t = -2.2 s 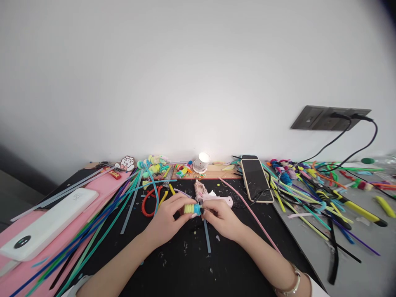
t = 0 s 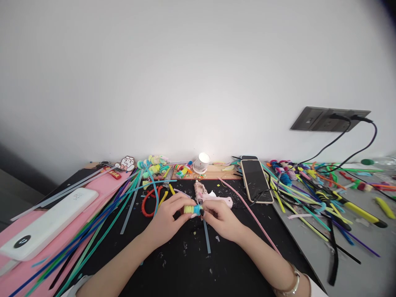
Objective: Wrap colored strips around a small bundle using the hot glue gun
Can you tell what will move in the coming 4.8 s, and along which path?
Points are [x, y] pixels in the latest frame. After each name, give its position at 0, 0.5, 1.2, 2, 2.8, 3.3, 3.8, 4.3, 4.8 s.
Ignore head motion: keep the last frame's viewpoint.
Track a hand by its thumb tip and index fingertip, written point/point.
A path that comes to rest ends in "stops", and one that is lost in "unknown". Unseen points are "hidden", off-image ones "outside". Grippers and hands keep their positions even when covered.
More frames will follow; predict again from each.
yellow and blue wrapped pipe cleaner bundle: [192, 210] [192, 210] [192, 209] [192, 209] [191, 208] [191, 208] [191, 208] [190, 208] [182, 190]
left hand: [192, 211]/[197, 208] [193, 211]/[197, 210] [191, 214]/[197, 208] [193, 210]/[197, 208] [193, 212]/[196, 207] [193, 212]/[196, 207] [191, 212]/[194, 208] [191, 212]/[195, 208] [183, 191]/[182, 184]
right hand: [204, 213]/[211, 220] [204, 214]/[211, 219] [205, 213]/[212, 219] [205, 213]/[212, 218] [203, 213]/[210, 219] [203, 216]/[208, 221] [204, 217]/[205, 221] [204, 218]/[206, 222] [211, 201]/[204, 200]

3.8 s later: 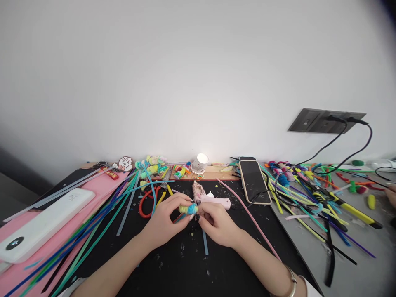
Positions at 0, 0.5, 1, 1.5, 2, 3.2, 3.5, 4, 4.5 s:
yellow and blue wrapped pipe cleaner bundle: [188, 209] [188, 209] [180, 190] [187, 199] [191, 203] [195, 210] [194, 208] [197, 206] [187, 197]
left hand: [189, 213]/[192, 209] [189, 213]/[192, 209] [180, 192]/[180, 185] [183, 195]/[182, 197] [189, 205]/[186, 201] [190, 209]/[189, 206] [190, 207]/[190, 205] [189, 205]/[189, 201] [184, 199]/[179, 193]
right hand: [201, 218]/[203, 223] [201, 219]/[204, 223] [208, 202]/[202, 201] [201, 208]/[200, 202] [201, 209]/[197, 203] [197, 216]/[196, 199] [198, 214]/[198, 197] [199, 213]/[196, 203] [200, 207]/[202, 190]

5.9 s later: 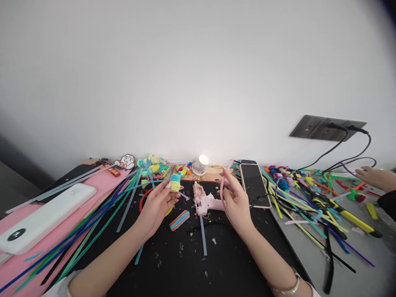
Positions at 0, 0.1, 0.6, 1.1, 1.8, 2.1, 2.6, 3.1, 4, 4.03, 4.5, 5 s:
yellow and blue wrapped pipe cleaner bundle: [175, 182] [175, 182] [180, 190] [180, 200] stops
long pink pipe cleaner: [223, 200] [223, 208] [249, 202] [213, 229] [203, 209] [198, 203] [198, 206] [201, 200] [197, 206] [197, 206] [197, 224] [196, 225]
left hand: [173, 185]/[174, 180] [173, 185]/[173, 180] [183, 194]/[181, 185] [181, 205]/[184, 192] [180, 199]/[187, 195] [181, 199]/[186, 201] [187, 209]/[192, 210] [192, 211]/[191, 215] [192, 218]/[182, 222] [191, 216]/[181, 220] [187, 202]/[184, 201] [188, 204]/[181, 214]
right hand: [224, 189]/[222, 170] [221, 190]/[221, 171] [231, 180]/[220, 181] [212, 195]/[207, 188] [201, 207]/[195, 204] [205, 204]/[196, 205] [204, 205]/[200, 210] [207, 201]/[202, 206] [203, 205]/[200, 212] [202, 207]/[199, 214] [196, 218]/[197, 229] [195, 221]/[196, 232]

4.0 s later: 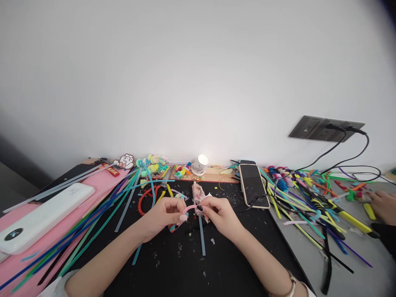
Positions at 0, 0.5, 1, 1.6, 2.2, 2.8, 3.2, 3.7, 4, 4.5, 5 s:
long pink pipe cleaner: [196, 206] [195, 224] [194, 225] [197, 218] [198, 199] [225, 220] [226, 221] [226, 220] [204, 206] [219, 191] [230, 193]
left hand: [190, 216]/[180, 220] [185, 202]/[183, 201] [186, 204]/[179, 214] [182, 194]/[177, 202] [175, 188]/[171, 195] [176, 189]/[171, 200] [178, 191]/[173, 201] [177, 191]/[174, 200] [178, 189]/[176, 196] [181, 192]/[178, 200] [185, 198]/[182, 199]
right hand: [200, 207]/[198, 214] [195, 218]/[196, 229] [193, 221]/[194, 232] [190, 222]/[191, 222] [205, 202]/[200, 203] [241, 185]/[256, 171] [245, 187]/[261, 172] [244, 181]/[253, 173] [212, 205]/[209, 213] [200, 204]/[200, 184] [210, 192]/[208, 198]

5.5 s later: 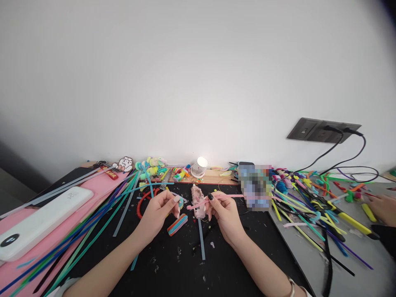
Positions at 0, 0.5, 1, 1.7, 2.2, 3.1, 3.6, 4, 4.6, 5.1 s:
long pink pipe cleaner: [228, 196] [228, 196] [229, 201] [231, 199] [246, 206] [257, 222] [256, 221] [254, 237] [225, 243] [218, 247]
left hand: [181, 195]/[174, 207] [184, 201]/[185, 199] [185, 202]/[186, 202] [192, 220]/[183, 229] [194, 223]/[191, 230] [185, 211]/[186, 216] [190, 216]/[189, 227] [189, 208]/[186, 211] [185, 200]/[185, 203] [187, 199]/[185, 210]
right hand: [209, 195]/[207, 202] [210, 195]/[208, 201] [202, 202]/[199, 203] [204, 200]/[209, 220] [206, 202]/[208, 222] [203, 204]/[198, 223] [203, 204]/[202, 223] [201, 208]/[201, 225] [201, 210]/[197, 218] [195, 220]/[189, 224]

